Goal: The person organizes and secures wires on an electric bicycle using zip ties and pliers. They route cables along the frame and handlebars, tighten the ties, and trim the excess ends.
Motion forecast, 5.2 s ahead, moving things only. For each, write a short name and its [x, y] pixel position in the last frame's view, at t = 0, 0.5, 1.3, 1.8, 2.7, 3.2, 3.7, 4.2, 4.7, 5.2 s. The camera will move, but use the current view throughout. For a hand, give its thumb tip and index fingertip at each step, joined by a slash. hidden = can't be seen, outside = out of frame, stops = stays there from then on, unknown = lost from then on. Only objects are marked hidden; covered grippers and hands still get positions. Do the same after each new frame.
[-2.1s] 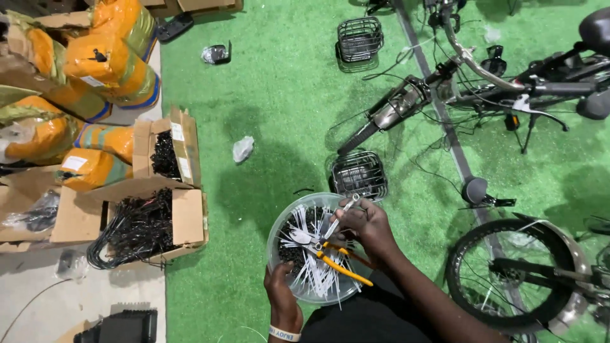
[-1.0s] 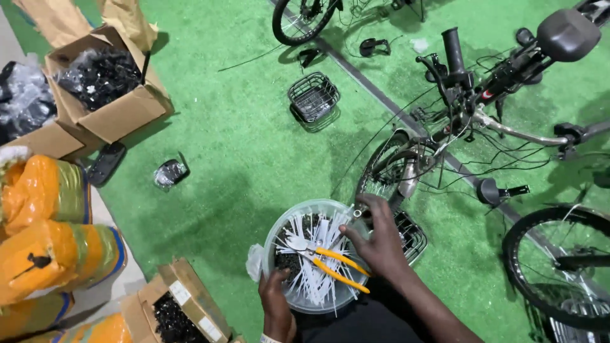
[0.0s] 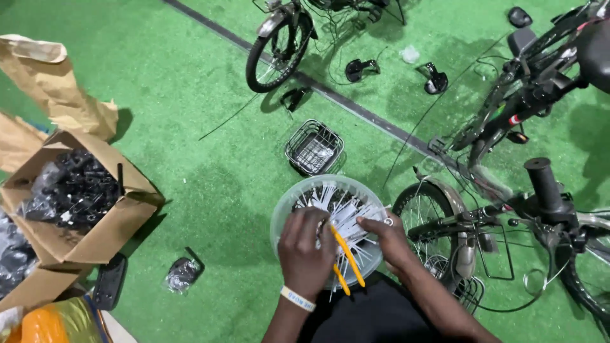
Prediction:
clear plastic tub of white zip ties: [329, 232] [342, 118] outside outside outside [457, 37] [423, 81] [419, 88] [426, 83] [435, 70]
yellow-handled cutting pliers: [339, 250] [343, 144] [443, 23] outside outside [444, 43] [419, 82] [413, 89] stops
small silver wrench: [382, 223] [392, 138] [494, 22] outside [482, 12] [467, 52] [428, 95] hidden hidden hidden
long black brake cable: [437, 102] [437, 102] [437, 102] [437, 102] [437, 102] [437, 102] [437, 102] [437, 102] [407, 137] [404, 97]
left hand: [323, 221]/[327, 216] [359, 99]/[360, 99] [464, 6]/outside outside outside [452, 33]/[456, 32] [420, 75]/[426, 74] [415, 82]/[418, 81] [425, 92]/[426, 92] [451, 43]/[452, 44]
right hand: [358, 220]/[362, 207] [375, 129]/[382, 132] outside/[499, 31] outside/[543, 14] [484, 0]/[479, 10] [472, 38]/[468, 64] [429, 86]/[427, 98] [419, 103]/[427, 113] [428, 106]/[427, 110] [424, 96]/[424, 98]

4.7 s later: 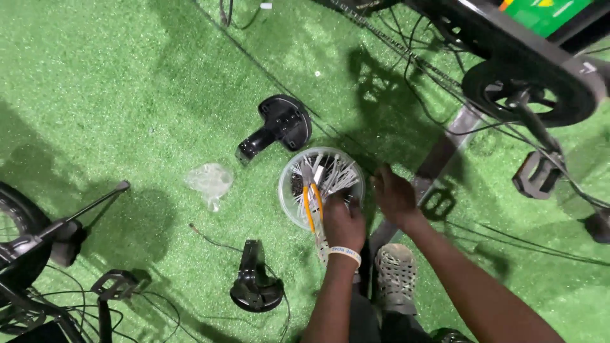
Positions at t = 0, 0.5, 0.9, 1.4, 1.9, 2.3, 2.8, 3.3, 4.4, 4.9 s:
clear plastic tub of white zip ties: [321, 189] [343, 227] stops
left hand: [354, 199]/[349, 190] [270, 203]/[281, 207] outside unknown
right hand: [373, 178]/[376, 174] outside unknown

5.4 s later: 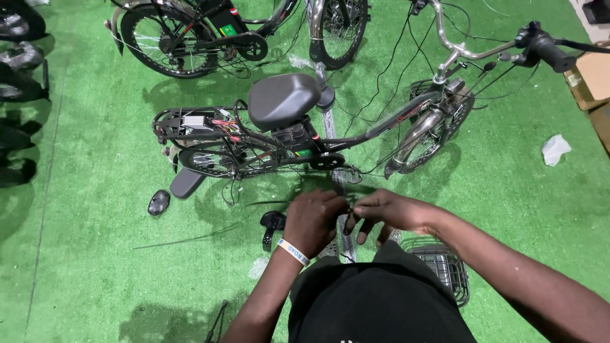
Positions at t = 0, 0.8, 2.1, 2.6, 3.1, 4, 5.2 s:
long black brake cable: [347, 210] [315, 211] [331, 239] [321, 218] [319, 230] [304, 210] [350, 229]
left hand: [330, 223]/[342, 209] [307, 216]/[311, 217] [324, 238]/[327, 237] [319, 217]/[322, 230] [300, 244]/[316, 232] [278, 225]/[286, 221] [334, 240]/[343, 245]
right hand: [366, 209]/[356, 217] [338, 196]/[330, 206] [338, 240]/[330, 242] [332, 212]/[328, 211] [326, 229]/[325, 248] [336, 199]/[338, 207] [372, 208]/[365, 206]

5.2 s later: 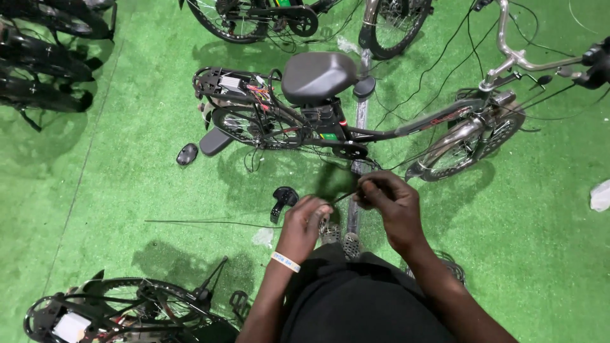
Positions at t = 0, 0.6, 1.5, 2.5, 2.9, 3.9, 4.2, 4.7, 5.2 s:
yellow-handled cutting pliers: [310, 222] [310, 222] [310, 222] [310, 222] [314, 224] [287, 173] [287, 160] [304, 123] [319, 137]
long black brake cable: [341, 198] [323, 207] [249, 198] [269, 203] [288, 215] [268, 180] [245, 140] [237, 149] [259, 161]
left hand: [325, 206]/[332, 213] [280, 227]/[285, 227] [238, 216]/[242, 218] [269, 205]/[273, 202] [289, 218]/[291, 213] [268, 178]/[271, 175] [234, 134]/[236, 135] [182, 168]/[198, 166] [205, 205]/[220, 170]
right hand: [366, 181]/[361, 179] [460, 153]/[451, 153] [262, 170]/[267, 170] [285, 193]/[289, 197] [308, 224]/[316, 216] [273, 174]/[275, 176] [271, 150]/[273, 164] [290, 117]/[293, 113] [300, 126]/[302, 124]

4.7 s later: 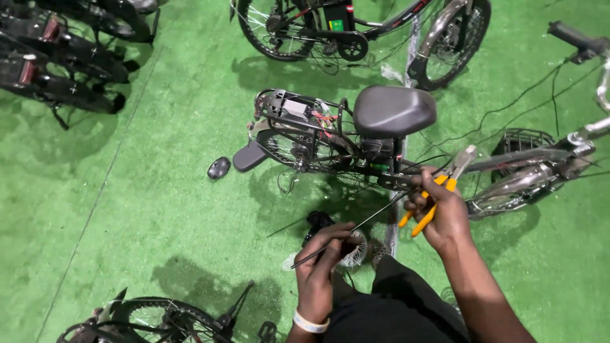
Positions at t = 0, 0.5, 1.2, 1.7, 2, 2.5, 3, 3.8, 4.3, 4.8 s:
yellow-handled cutting pliers: [440, 186] [485, 214] [477, 218] [490, 202] [490, 189] [460, 206] [442, 208] [404, 219] [395, 220] [396, 224]
long black brake cable: [376, 213] [429, 241] [439, 248] [459, 223] [456, 198] [414, 175] [384, 168] [363, 181] [364, 186] [366, 192]
left hand: [337, 241]/[350, 237] [386, 300]/[406, 259] outside/[441, 230] [445, 316]/[473, 211] [451, 246]/[461, 184] [407, 185]/[404, 170] [380, 176]/[374, 163] [357, 184]/[350, 175] [359, 191]/[353, 181] [363, 197]/[360, 190]
right hand: [424, 177]/[427, 172] [463, 199]/[458, 195] [452, 211]/[445, 209] [468, 194]/[461, 187] [464, 184]/[463, 182] [446, 200]/[436, 199] [436, 229]/[436, 217] [410, 236]/[388, 219] [402, 250]/[386, 216] [407, 258]/[384, 223]

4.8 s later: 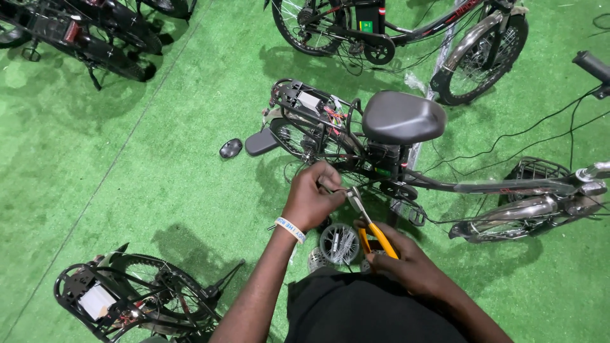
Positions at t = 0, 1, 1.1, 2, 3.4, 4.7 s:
yellow-handled cutting pliers: [368, 225] [369, 223] [370, 223] [369, 223] [372, 233] [374, 193]
long black brake cable: [344, 191] [348, 192] [350, 193] [346, 193] [349, 196] [369, 161]
left hand: [341, 194]/[338, 187] [344, 192]/[344, 188] [353, 194]/[346, 190] [343, 197]/[333, 194] [350, 200]/[343, 192] [362, 161]/[354, 157]
right hand: [371, 258]/[358, 222] [367, 260]/[360, 213] [369, 258]/[366, 243] [371, 252]/[356, 217] [364, 240]/[359, 245] [368, 194]/[362, 203]

